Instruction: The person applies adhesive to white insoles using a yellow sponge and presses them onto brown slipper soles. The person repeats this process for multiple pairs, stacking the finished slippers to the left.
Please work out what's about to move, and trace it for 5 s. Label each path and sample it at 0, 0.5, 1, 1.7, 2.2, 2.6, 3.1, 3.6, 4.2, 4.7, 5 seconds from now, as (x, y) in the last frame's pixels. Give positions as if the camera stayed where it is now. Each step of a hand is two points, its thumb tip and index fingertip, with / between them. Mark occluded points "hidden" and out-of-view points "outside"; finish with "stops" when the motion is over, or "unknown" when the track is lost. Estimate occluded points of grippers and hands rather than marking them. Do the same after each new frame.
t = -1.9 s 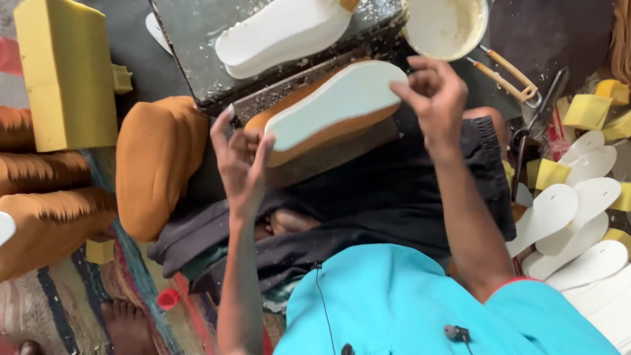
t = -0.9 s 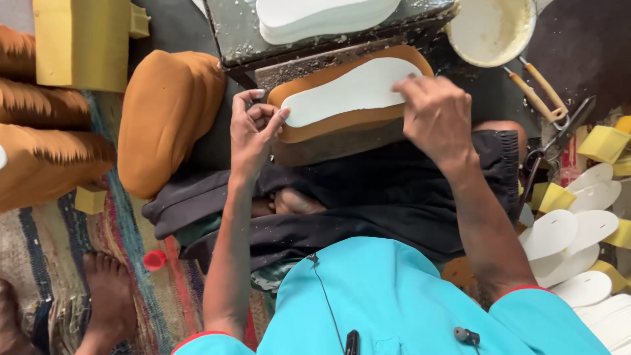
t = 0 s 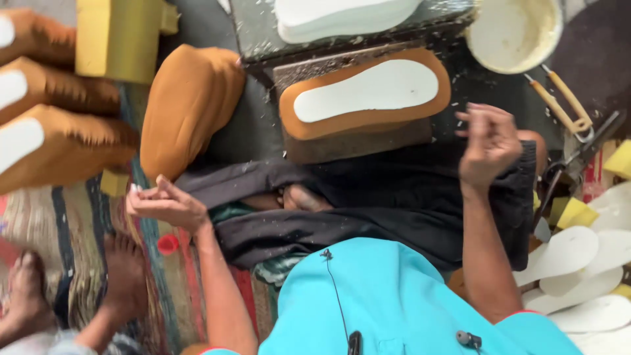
brown slipper sole: (175, 110) (175, 110) (176, 91) (317, 179) (359, 97) (368, 92) stops
yellow glue sponge: outside outside outside outside outside outside outside outside outside outside (528, 0)
black cloth: (370, 202) (370, 202) (370, 202) (370, 202) (370, 202) (370, 202) (355, 195) (355, 193) (368, 193) stops
left hand: (170, 172)/(153, 178) (149, 180)/(128, 186) (155, 133)/(143, 141) (259, 176)/(245, 153) (286, 120)/(276, 105) (271, 144)/(271, 134) (243, 190)/(244, 181) (222, 232)/(228, 221) (274, 82)/(271, 61) (292, 26)/(302, 4) (288, 18)/(303, 1)
right hand: (476, 111)/(471, 107) (502, 118)/(490, 120) (493, 137)/(490, 139) (375, 182)/(375, 160) (415, 96)/(426, 88) (417, 101)/(445, 99) (348, 205)/(353, 202) (339, 233)/(342, 230) (429, 100)/(431, 98) (523, 0)/outside (523, 15)/outside

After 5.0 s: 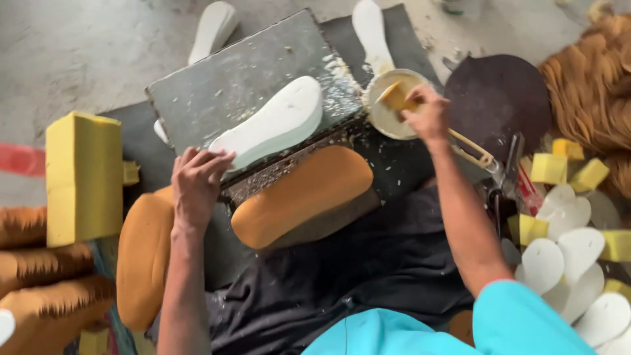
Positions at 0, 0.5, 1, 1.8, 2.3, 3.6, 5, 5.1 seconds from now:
white insole: (268, 120) (268, 120) (268, 120) (268, 120) (268, 120) (313, 193) (308, 196) (307, 196)
yellow glue sponge: (396, 97) (258, 107) (306, 77) (271, 124) (358, 76) hidden (309, 95) (309, 95)
left hand: (224, 162)/(231, 150) (227, 165)/(232, 153) (247, 163)/(230, 162) (225, 172)/(224, 150) (229, 155)/(225, 151) (258, 228)/(239, 214) (262, 221)/(243, 214) (264, 221)/(245, 213)
right hand: (399, 104)/(406, 92) (281, 120)/(259, 101) (303, 96)/(295, 81) (281, 154)/(264, 127) (355, 93)/(365, 69) (358, 174)/(373, 152) (351, 202)/(322, 184) (350, 202)/(322, 184)

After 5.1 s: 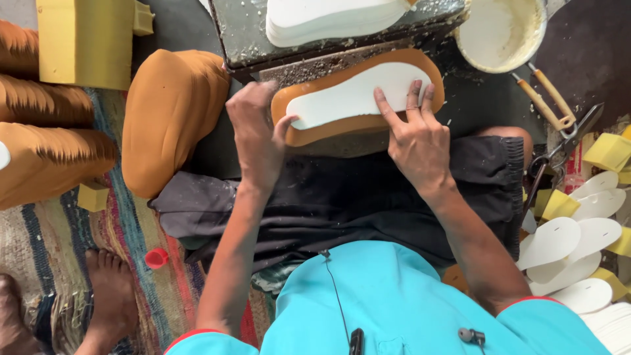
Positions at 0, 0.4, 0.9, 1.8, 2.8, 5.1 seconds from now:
stack of brown slipper soles: (350, 126) (350, 126) (360, 114) (351, 114) (365, 108) outside
brown slipper sole: (355, 119) (355, 119) (361, 108) (351, 110) (364, 100) outside
white insole: (355, 97) (356, 84) (366, 89) (367, 93) (360, 80) outside
left hand: (295, 115)/(275, 98) (275, 133)/(274, 106) (335, 151)/(373, 80) (328, 156)/(362, 89) (292, 110)/(290, 108) (279, 324)/(260, 353)
right hand: (398, 121)/(375, 88) (437, 105)/(437, 98) (378, 108)/(367, 53) (365, 111)/(368, 66) (426, 81)/(413, 84) (226, 320)/(222, 306)

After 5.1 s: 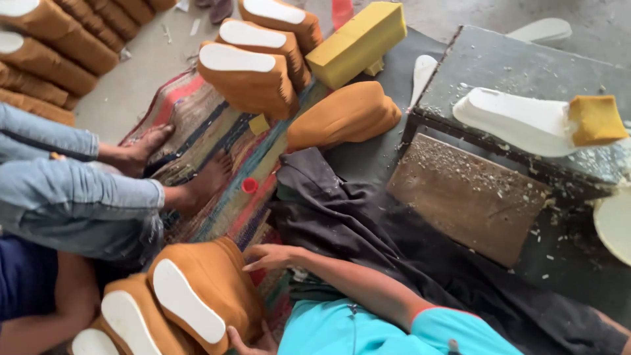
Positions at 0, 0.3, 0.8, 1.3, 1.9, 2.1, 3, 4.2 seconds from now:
stack of brown slipper soles: (212, 291) (211, 280) (211, 280) (207, 279) (202, 260) (202, 260) (202, 260) hidden
brown slipper sole: (195, 296) (197, 288) (197, 288) (194, 287) (191, 264) (191, 264) hidden hidden
white insole: (187, 301) (189, 291) (189, 291) (184, 290) (176, 275) (176, 275) hidden hidden
red bottle cap: (249, 184) (249, 184) (249, 184) (249, 184) (249, 184) (253, 175) (269, 132) (277, 13)
left hand: (267, 319)/(231, 325) (274, 312)/(256, 307) (267, 286)/(266, 276) (252, 289)/(250, 271) (260, 207)/(252, 194) (264, 177)/(251, 159) (276, 142)/(266, 142) (281, 32)/(270, 15)
right hand: (245, 268)/(248, 259) (263, 257)/(259, 253) (377, 203)/(370, 203) (406, 207)/(401, 206) (492, 226)/(483, 229) (545, 248)/(534, 257) (580, 262)/(565, 270) (567, 284)/(559, 280)

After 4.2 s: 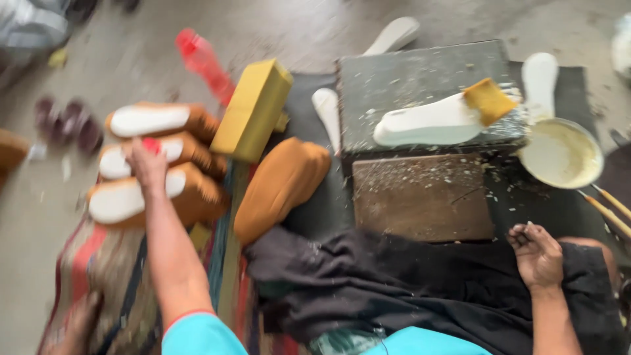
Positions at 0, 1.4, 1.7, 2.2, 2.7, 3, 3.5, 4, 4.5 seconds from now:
yellow glue sponge: (489, 102) (489, 102) (489, 102) (489, 102) (489, 102) (489, 102) (489, 102) (489, 102) (503, 105)
red bottle cap: (151, 146) (188, 149) stops
brown slipper sole: (268, 189) (268, 189) (419, 220) (420, 189) (420, 201) (427, 199) (440, 193) stops
left hand: (165, 151)/(144, 142) (413, 251)/(430, 240) (380, 240)/(385, 221) (377, 192)/(374, 180) (370, 197)/(364, 195) (288, 217)/(283, 210) (235, 259)/(234, 261) (273, 236)/(267, 231) (408, 144)/(417, 132)
right hand: (536, 230)/(529, 231) (466, 249)/(479, 218) (495, 224)/(489, 215) (480, 195)/(482, 188) (458, 205)/(468, 204) (478, 202)/(483, 202) (482, 205)/(489, 206) (510, 189)/(516, 196) (492, 120)/(507, 97)

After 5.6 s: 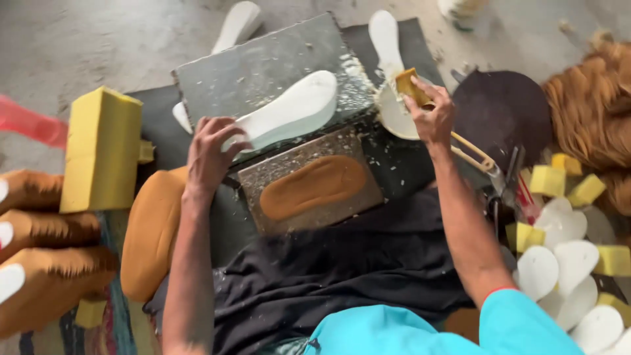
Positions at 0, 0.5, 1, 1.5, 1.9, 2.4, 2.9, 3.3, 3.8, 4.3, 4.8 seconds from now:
yellow glue sponge: (413, 88) (277, 102) (317, 62) (200, 149) (253, 122) (353, 78) (303, 98) (303, 98) (303, 98) hidden hidden
white insole: (282, 110) (282, 110) (282, 110) (282, 110) (282, 110) (282, 110) (251, 172) (313, 176) (322, 185) stops
left hand: (245, 142)/(239, 130) (245, 151)/(240, 137) (234, 150)/(238, 138) (304, 96)/(333, 52) (235, 155)/(235, 136) (229, 135)/(223, 129) (179, 214)/(170, 205) (254, 210)/(249, 208) (278, 204)/(259, 193) (275, 195)/(258, 190) (283, 196)/(262, 191)
right hand: (406, 97)/(412, 74) (294, 113)/(277, 96) (326, 83)/(319, 68) (248, 172)/(241, 155) (282, 142)/(264, 115) (356, 92)/(370, 68) (311, 140)/(309, 114) (358, 169)/(365, 156) (362, 172)/(373, 164) (357, 188)/(352, 186) (352, 198)/(329, 173)

